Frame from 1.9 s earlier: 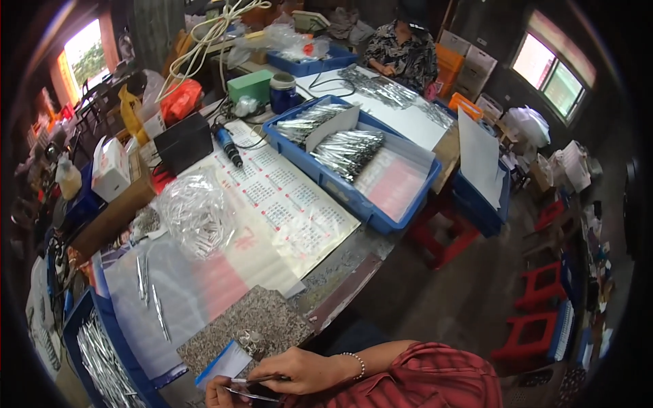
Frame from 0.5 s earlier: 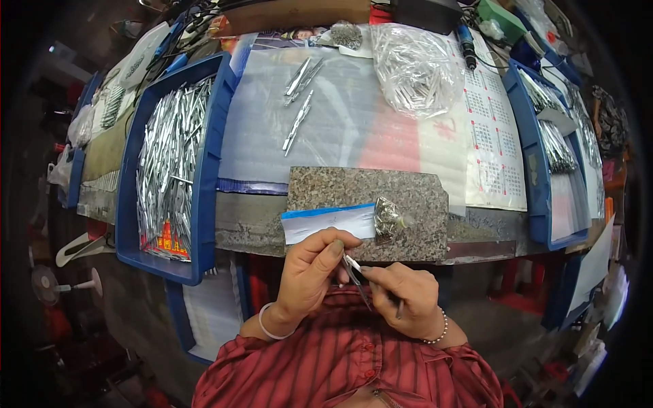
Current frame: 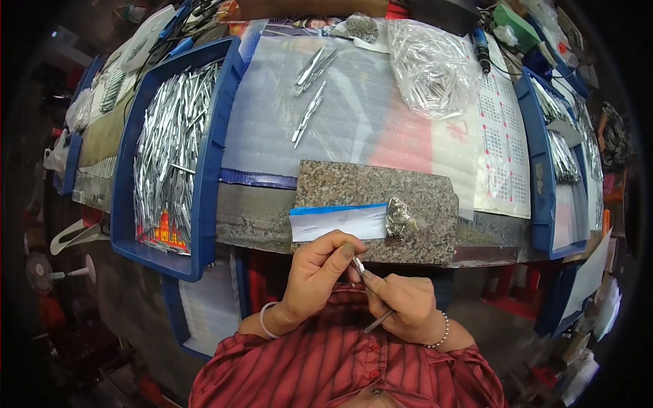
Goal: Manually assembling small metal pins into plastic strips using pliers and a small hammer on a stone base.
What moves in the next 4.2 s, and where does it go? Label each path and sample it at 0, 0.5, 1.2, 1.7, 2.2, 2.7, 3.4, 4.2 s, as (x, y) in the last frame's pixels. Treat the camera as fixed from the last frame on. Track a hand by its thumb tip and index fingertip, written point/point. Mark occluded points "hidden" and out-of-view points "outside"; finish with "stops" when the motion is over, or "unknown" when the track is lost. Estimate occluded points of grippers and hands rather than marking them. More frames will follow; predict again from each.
dark-handled screwdriver-like tool: (382, 318) (347, 342) (371, 255) (353, 250) (436, 263) (368, 239) (392, 237) (419, 259)
slim silver metal piece: (358, 265) (332, 293) (298, 238) (293, 240) (328, 238) (322, 228) (320, 228) (331, 225)
left hand: (347, 249)/(361, 249) (318, 294)/(326, 294) (278, 243)/(284, 244) (276, 245)/(281, 243) (304, 243)/(307, 229) (305, 241)/(309, 223) (298, 237)/(294, 229) (296, 237)/(294, 228)
right hand: (372, 294)/(366, 271) (359, 303)/(341, 297) (363, 251)/(350, 231) (314, 249)/(313, 228) (472, 268)/(418, 247) (327, 234)/(334, 224) (382, 227)/(368, 220) (371, 242)/(382, 220)

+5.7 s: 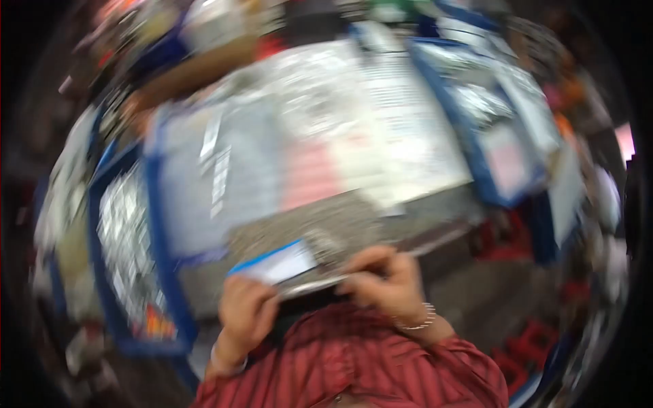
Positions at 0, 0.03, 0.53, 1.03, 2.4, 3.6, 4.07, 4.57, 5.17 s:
dark-handled screwdriver-like tool: hidden hidden (358, 256) (358, 265) (267, 348) (305, 331) (309, 318) (334, 331) hidden
slim silver metal piece: (309, 287) (311, 283) (297, 293) (299, 304) hidden hidden hidden hidden hidden
slim silver metal piece: (218, 192) (218, 192) (218, 192) (218, 192) (218, 192) (218, 192) (218, 192) (199, 194) hidden
left hand: (257, 306)/(254, 302) (268, 301)/(263, 298) (272, 311)/(264, 311) (274, 322)/(274, 312) (200, 353)/(193, 348) (314, 332)/(311, 329) (265, 335)/(263, 339) (202, 203)/(191, 203) (191, 211)/(189, 219)
right hand: (327, 285)/(322, 273) (339, 276)/(334, 266) (330, 270)/(332, 265) (328, 284)/(330, 279) (281, 352)/(279, 342) (310, 344)/(303, 334) (312, 329)/(303, 323) (332, 342)/(324, 332) (332, 328)/(327, 322)

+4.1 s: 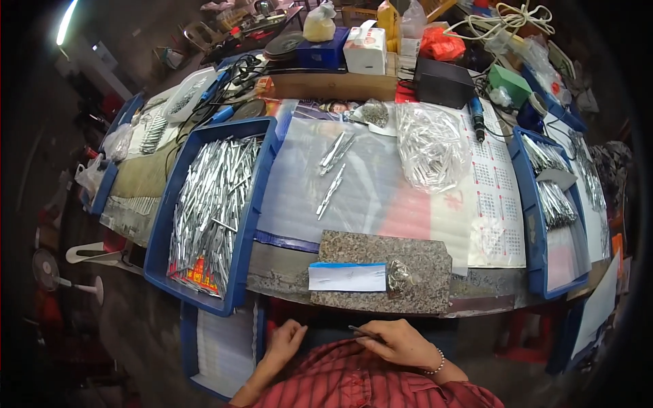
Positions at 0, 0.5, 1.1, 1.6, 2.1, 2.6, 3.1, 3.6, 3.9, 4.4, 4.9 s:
dark-handled screwdriver-like tool: (367, 334) (380, 355) hidden hidden hidden (468, 218) (425, 153) (418, 154) (424, 149) (465, 195) (440, 326)
slim silver metal piece: (328, 199) (331, 186) hidden hidden (413, 330) (359, 325) (337, 322) (353, 326) (361, 332) (386, 329) (430, 322)
left hand: (303, 329)/(298, 332) (327, 192)/(317, 186) (319, 194)/(313, 199) (352, 263)/(350, 258) (360, 315)/(364, 313) (336, 323)/(337, 317) (320, 317)/(324, 314) (333, 319)/(339, 315) (335, 318)/(340, 315) (360, 317)/(363, 311) (396, 321)/(403, 310)
right hand: (364, 344)/(359, 335) (372, 363)/(371, 352) (382, 351)/(380, 345) (399, 339)/(401, 313) (403, 331)/(400, 330) (449, 231)/(452, 229) (427, 176)/(431, 173) (427, 176)/(428, 175) (429, 175)/(432, 172) (459, 221)/(461, 214) (431, 334)/(432, 319)

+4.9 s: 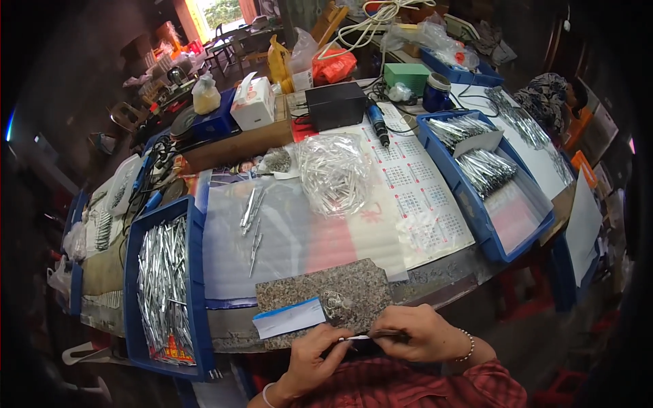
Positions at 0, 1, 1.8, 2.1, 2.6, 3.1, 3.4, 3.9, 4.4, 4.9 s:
dark-handled screwdriver-like tool: (386, 336) (372, 350) (366, 384) (344, 397) (305, 397) (294, 327) (281, 350) (291, 328) (281, 318) (328, 319)
slim silver metal piece: (356, 338) (340, 342) (332, 343) (321, 361) (290, 362) (271, 336) (273, 336) (270, 338) (271, 335) (291, 322)
left hand: (347, 342)/(349, 332) (320, 331)/(337, 326) (319, 337)/(330, 334) (311, 360)/(319, 358) (280, 363)/(288, 363) (256, 345)/(261, 342) (257, 345)/(263, 344) (257, 344)/(262, 344) (256, 346)/(259, 343) (278, 335)/(275, 322)
right hand: (380, 345)/(374, 332) (362, 349)/(351, 338) (354, 360)/(341, 348) (347, 367)/(333, 362) (308, 367)/(292, 363) (283, 328)/(286, 319) (284, 370)/(280, 349) (275, 338)/(271, 323) (273, 321)/(277, 309) (321, 313)/(318, 307)

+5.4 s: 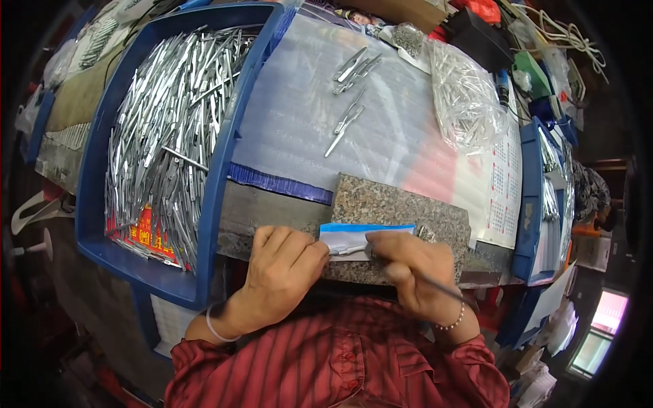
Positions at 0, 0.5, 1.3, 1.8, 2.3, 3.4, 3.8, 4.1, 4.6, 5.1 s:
dark-handled screwdriver-like tool: (416, 273) (429, 273) (446, 257) (463, 273) (457, 285) (459, 275) (456, 273) (460, 275) (466, 279) (471, 283)
slim silver metal piece: (347, 251) (348, 249) (365, 243) (401, 290) (412, 305) (417, 295) (418, 295) (420, 294) (422, 295) (426, 298)
left hand: (321, 259)/(324, 249) (322, 256)/(325, 248) (323, 249)/(325, 246) (344, 291)/(346, 286) (390, 311)/(397, 309) (392, 298)/(394, 294) (390, 299)/(393, 293) (386, 296)/(390, 291) (378, 299)/(382, 301) (389, 303)/(396, 305)
right hand: (375, 269)/(383, 252) (389, 266)/(388, 252) (420, 247)/(416, 241) (461, 282)/(439, 269) (436, 304)/(427, 293) (439, 296)/(431, 284) (433, 299)/(428, 286) (438, 300)/(432, 286) (431, 305)/(432, 288) (437, 299)/(437, 288)

